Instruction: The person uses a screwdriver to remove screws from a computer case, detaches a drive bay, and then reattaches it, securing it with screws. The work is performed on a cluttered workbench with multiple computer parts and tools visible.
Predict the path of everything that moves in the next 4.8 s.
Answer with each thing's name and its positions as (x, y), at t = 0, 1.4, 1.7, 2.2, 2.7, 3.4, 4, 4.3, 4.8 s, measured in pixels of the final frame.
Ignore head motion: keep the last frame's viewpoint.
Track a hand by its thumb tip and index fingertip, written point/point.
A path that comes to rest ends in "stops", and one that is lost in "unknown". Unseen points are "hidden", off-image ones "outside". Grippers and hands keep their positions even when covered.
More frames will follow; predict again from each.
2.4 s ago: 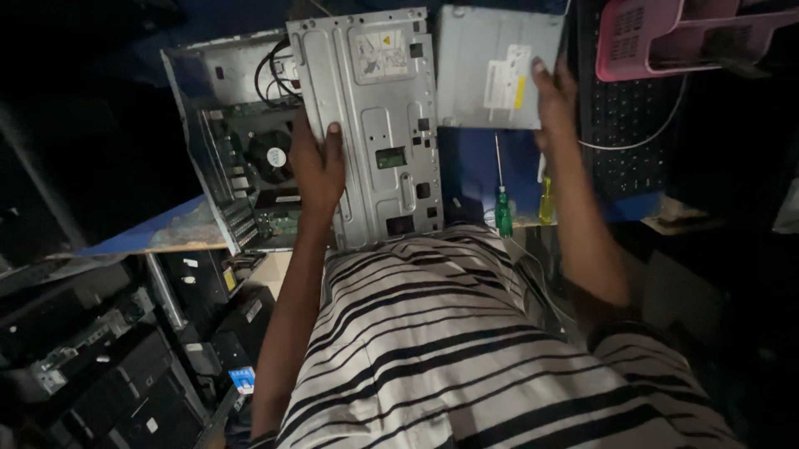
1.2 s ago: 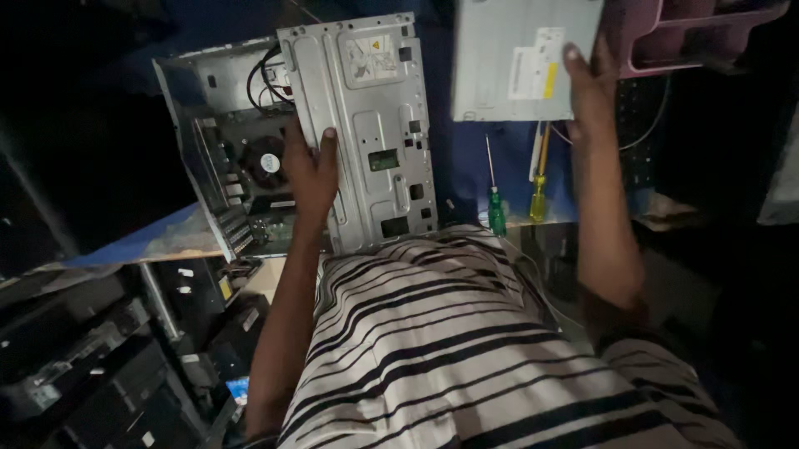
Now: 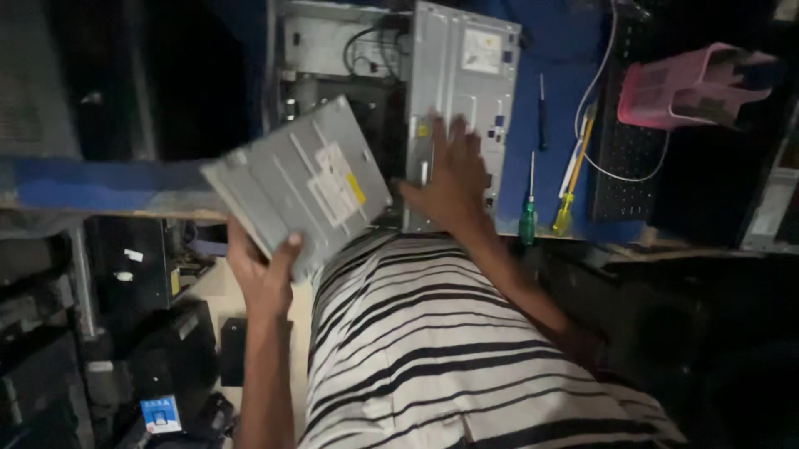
silver optical drive with yellow-marked label: (300, 185) (451, 53) (454, 53) (454, 49) (453, 50) (399, 50) (367, 55) (353, 64) (367, 59)
silver hinged metal drive bay: (459, 118) (521, 117) (521, 119) (522, 116) (520, 117) (502, 109) (473, 105) (465, 111) (457, 110)
left hand: (298, 243)/(267, 195) (435, 69)/(425, 35) (438, 69)/(426, 36) (439, 61)/(429, 34) (445, 60)/(432, 26) (397, 75)/(375, 49) (362, 95)/(340, 54) (356, 106)/(324, 62) (379, 123)/(324, 43)
right hand: (411, 188)/(443, 119) (491, 198)/(523, 127) (493, 200)/(524, 132) (491, 198)/(521, 127) (490, 200)/(519, 126) (474, 189)/(504, 113) (437, 180)/(470, 114) (421, 182)/(455, 122) (422, 183)/(456, 114)

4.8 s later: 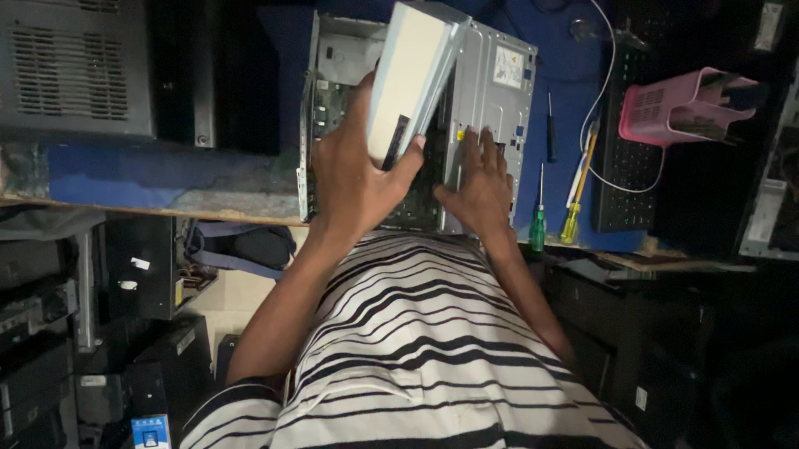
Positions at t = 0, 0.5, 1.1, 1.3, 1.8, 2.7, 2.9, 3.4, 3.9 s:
silver optical drive with yellow-marked label: (416, 81) (418, 69) (507, 69) (527, 74) (557, 96) (415, 164) (526, 203) (587, 249) (576, 226)
open desktop computer case: (406, 135) (406, 135) (406, 135) (406, 135) (406, 135) (406, 135) (406, 135) (357, 122) (381, 134)
silver hinged metal drive bay: (484, 127) (540, 134) (560, 145) (561, 146) (560, 147) (432, 73) (432, 73) (405, 124) (422, 136)
left hand: (421, 140)/(377, 65) (384, 90)/(374, 64) (488, 70)/(472, 47) (518, 64)/(494, 38) (586, 66)/(562, 57) (364, 197)/(345, 127) (486, 211)/(485, 175) (451, 208)/(446, 194) (475, 202)/(472, 184)
right hand: (439, 194)/(475, 128) (510, 197)/(535, 141) (534, 209)/(555, 154) (535, 211)/(557, 154) (542, 201)/(549, 159) (532, 192)/(478, 167) (555, 242)/(535, 222) (599, 294)/(583, 271) (595, 269)/(581, 247)

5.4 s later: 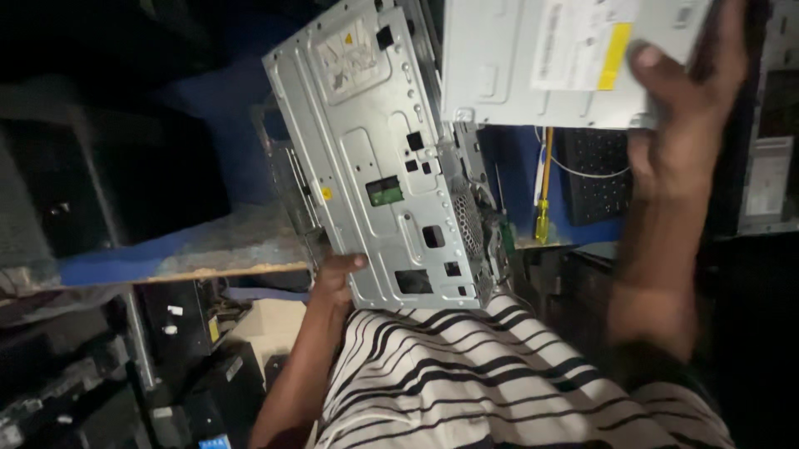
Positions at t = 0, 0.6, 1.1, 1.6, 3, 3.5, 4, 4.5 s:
silver optical drive with yellow-marked label: (562, 52) (547, 56) (522, 54) (503, 54) (484, 152) (490, 147) (491, 153) (500, 179)
open desktop computer case: (356, 181) (362, 179) (360, 182) (359, 182) (329, 209) (340, 204) (341, 199) (340, 195)
silver hinged metal drive bay: (372, 160) (380, 161) (381, 162) (376, 159) (397, 204) (401, 202) (403, 200) (409, 208)
left hand: (364, 265)/(373, 234) (366, 262)/(378, 231) (369, 262)/(379, 232) (368, 262)/(378, 228) (351, 247)/(335, 249) (396, 182)/(334, 130) (393, 180)/(335, 127) (407, 187)/(364, 127)
right hand: (633, 73)/outside (610, 50)/outside (578, 46)/outside (565, 38)/outside (504, 145)/(512, 123) (522, 132)/(531, 117) (517, 140)/(525, 122) (523, 173)/(522, 167)

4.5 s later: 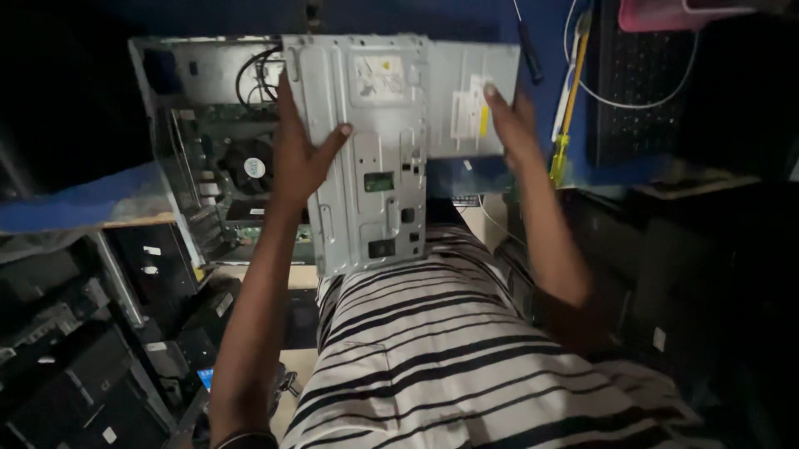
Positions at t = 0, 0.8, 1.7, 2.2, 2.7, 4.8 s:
silver optical drive with yellow-marked label: (467, 100) (539, 195) (530, 195) (539, 186) (549, 186) (482, 241)
open desktop computer case: (290, 150) (368, 146) (379, 157) (380, 146) (377, 155) (363, 131)
silver hinged metal drive bay: (362, 152) (434, 186) (433, 189) (436, 180) (435, 184) (390, 181)
left hand: (348, 130)/(285, 71) (443, 162)/(432, 85) (444, 154)/(427, 85) (445, 151)/(426, 82) (445, 154)/(421, 83) (459, 118)/(428, 117)
right hand: (488, 89)/(493, 80) (544, 200)/(551, 186) (613, 203)/(575, 167) (605, 181)/(562, 151) (552, 170)/(566, 162) (515, 232)/(493, 213)

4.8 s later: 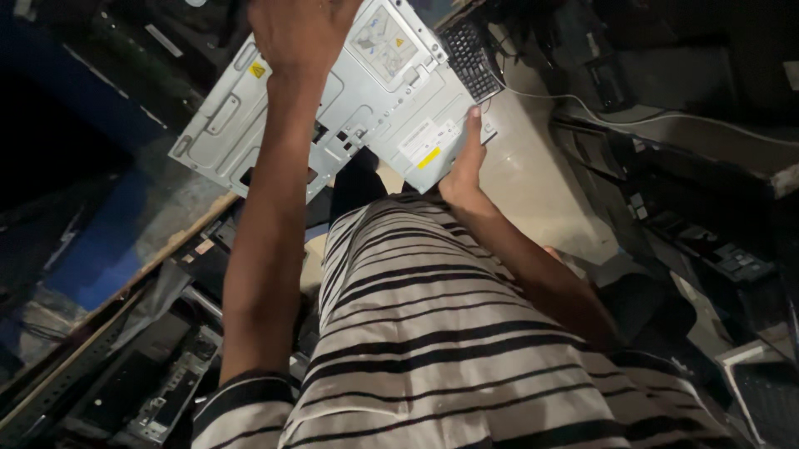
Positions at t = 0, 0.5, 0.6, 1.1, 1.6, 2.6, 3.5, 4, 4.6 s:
silver optical drive with yellow-marked label: (427, 130) (434, 120) (437, 120) (442, 116) (445, 107) (503, 56) (418, 105) stops
open desktop computer case: (256, 50) (257, 48) (257, 48) (257, 48) (265, 52) (300, 30) (222, 9) stops
silver hinged metal drive bay: (315, 100) (317, 93) (317, 93) (317, 93) (327, 102) (380, 77) (299, 51) stops
right hand: (480, 109)/(455, 97) (482, 104)/(458, 96) (483, 103)/(459, 97) (486, 110)/(462, 98) (491, 108)/(468, 94) (514, 107)/(456, 86) (379, 157)/(371, 162) (390, 212)/(393, 217) (523, 198)/(489, 181)

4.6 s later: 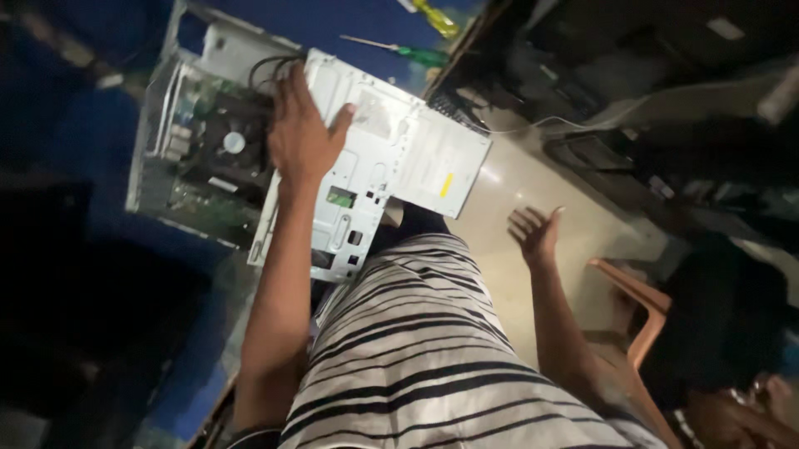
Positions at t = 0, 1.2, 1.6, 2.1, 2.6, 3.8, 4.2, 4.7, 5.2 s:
silver optical drive with yellow-marked label: (439, 161) (439, 161) (425, 154) (426, 152) (423, 158) (418, 149) (416, 161) stops
left hand: (349, 110)/(292, 67) (355, 111)/(298, 70) (360, 113)/(305, 70) (364, 113)/(310, 71) (357, 117)/(302, 77) (348, 109)/(314, 119) (340, 113)/(307, 111) (336, 110)/(299, 110) (333, 111)/(286, 96)
right hand: (562, 207)/(525, 203) (565, 166)/(539, 164) (472, 117)/(421, 117) (471, 127)/(428, 129) (486, 135)/(456, 138) (413, 161)/(410, 138) (412, 167)/(410, 147) stops

